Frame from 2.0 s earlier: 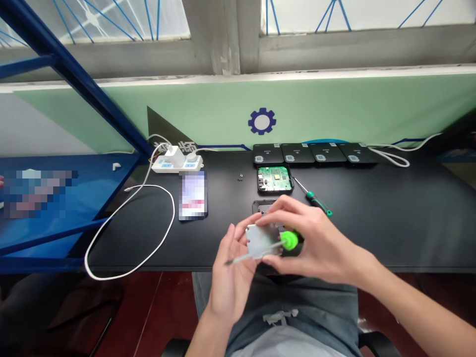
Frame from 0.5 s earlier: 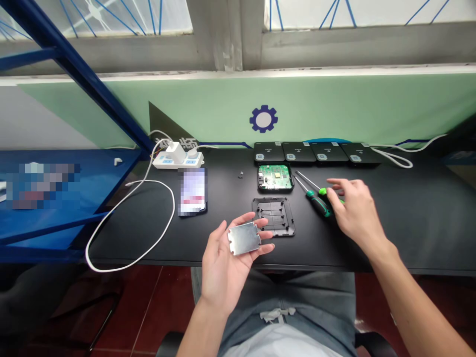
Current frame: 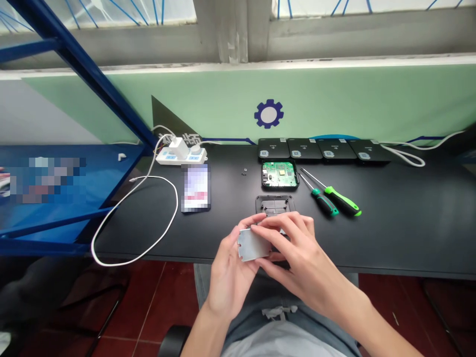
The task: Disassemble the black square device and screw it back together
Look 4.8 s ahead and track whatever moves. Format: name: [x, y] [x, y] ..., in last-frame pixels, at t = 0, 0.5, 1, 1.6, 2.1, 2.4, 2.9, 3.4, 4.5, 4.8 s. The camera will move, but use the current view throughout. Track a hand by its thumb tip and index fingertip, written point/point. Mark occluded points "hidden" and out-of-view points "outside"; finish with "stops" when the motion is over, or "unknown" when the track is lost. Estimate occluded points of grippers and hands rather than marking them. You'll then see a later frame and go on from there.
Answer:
silver metal plate: [254, 244] [310, 226] [322, 226] [324, 224] [326, 223] [332, 224] stops
black square plastic cover: [274, 206] [274, 206] [279, 214] [280, 212] [279, 208] [282, 208] [283, 207] [254, 189] [282, 213] [281, 213]
left hand: [238, 221]/[263, 217] [266, 228]/[258, 205] [267, 226]/[264, 204] [269, 226]/[268, 203] [273, 223]/[264, 198] [278, 225]/[265, 198] [279, 224]/[264, 197] [247, 208]/[253, 197] [273, 226]/[269, 203] [272, 226]/[267, 203]
right hand: [262, 254]/[251, 232] [305, 240]/[311, 217] [318, 238]/[320, 218] [322, 236]/[323, 216] [325, 236]/[325, 217] [328, 236]/[328, 216] [333, 232]/[332, 213] [333, 232]/[329, 215] [334, 231]/[328, 218] [341, 229]/[324, 216]

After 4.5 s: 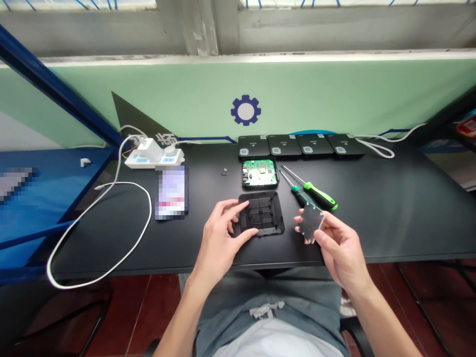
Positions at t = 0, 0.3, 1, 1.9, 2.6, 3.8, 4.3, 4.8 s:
silver metal plate: [312, 222] [311, 220] [320, 228] [320, 217] [317, 218] [266, 215] [262, 218] [262, 218]
right hand: [310, 229]/[306, 215] [315, 227]/[302, 214] [336, 226]/[306, 215] [336, 216]/[307, 205] [331, 215]/[306, 206] [267, 225]/[259, 210] [264, 227]/[259, 219] [264, 225]/[258, 219]

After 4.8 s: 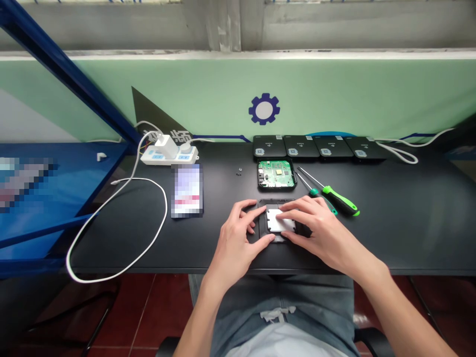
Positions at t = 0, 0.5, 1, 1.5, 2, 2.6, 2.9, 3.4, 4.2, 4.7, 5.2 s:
lime green and black screwdriver: [329, 191] [329, 191] [329, 191] [329, 191] [329, 191] [329, 191] [329, 191] [329, 191] [329, 191] [330, 190] [345, 216]
small screw: [239, 174] [239, 174] [239, 174] [239, 174] hidden hidden hidden [237, 186] [247, 196] [251, 199] [256, 203]
left hand: [268, 235]/[267, 209] [270, 236]/[267, 207] [270, 230]/[268, 207] [249, 198]/[253, 189] [237, 175]/[241, 173] [238, 171]/[243, 177] [240, 175]/[245, 179] [237, 186]/[238, 183] [243, 198]/[245, 197] [251, 197]/[249, 200] [259, 205]/[251, 200]
right hand: [283, 228]/[277, 221] [301, 221]/[294, 212] [341, 205]/[336, 199] [341, 204]/[337, 198] [342, 203]/[338, 196] [346, 203]/[350, 189] [345, 203]/[347, 191] [344, 203]/[342, 195] [343, 196]/[340, 191] [332, 192]/[329, 194] [347, 222]/[346, 214]

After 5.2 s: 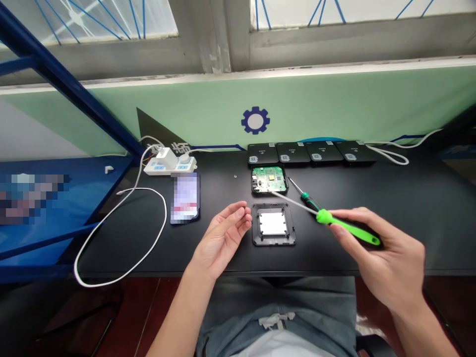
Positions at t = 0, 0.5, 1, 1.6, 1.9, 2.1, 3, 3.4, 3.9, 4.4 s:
lime green and black screwdriver: [326, 217] [313, 232] [310, 235] [323, 231] [331, 210] [336, 207] [309, 208] [302, 207] [299, 206] [299, 205]
small screw: [246, 207] [251, 210] [252, 219] [260, 231] [273, 223] [282, 224] [287, 221] [284, 221] hidden hidden
left hand: [249, 210]/[242, 205] [251, 213]/[247, 209] [253, 217]/[251, 218] [264, 229]/[257, 234] [276, 226]/[272, 227] [283, 225]/[280, 228] [285, 224]/[285, 225] [281, 226]/[284, 222] [283, 231]/[284, 224] [282, 231]/[285, 223]
right hand: [330, 223]/[330, 216] [319, 240]/[317, 234] [319, 241]/[314, 234] [330, 221]/[333, 218] [329, 198]/[346, 202] [334, 190]/[351, 196] [307, 198]/[318, 198] [301, 198]/[309, 195] [301, 200]/[308, 197] [296, 198]/[306, 195]

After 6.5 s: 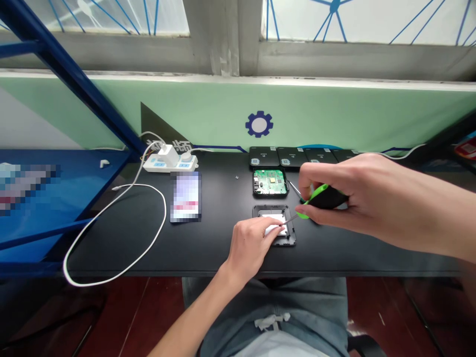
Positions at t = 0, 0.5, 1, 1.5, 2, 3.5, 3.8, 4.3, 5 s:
left hand: [281, 227]/[283, 227] [288, 227]/[291, 229] [283, 230]/[285, 225] [287, 227]/[288, 222] [285, 233]/[283, 222] [284, 233]/[285, 224] [284, 233]/[286, 223] [284, 233]/[285, 223] [282, 233]/[278, 216]
right hand: [302, 209]/[312, 201] [308, 206]/[323, 199] [309, 208]/[323, 201] [303, 206]/[317, 199] [300, 207]/[311, 200] unknown

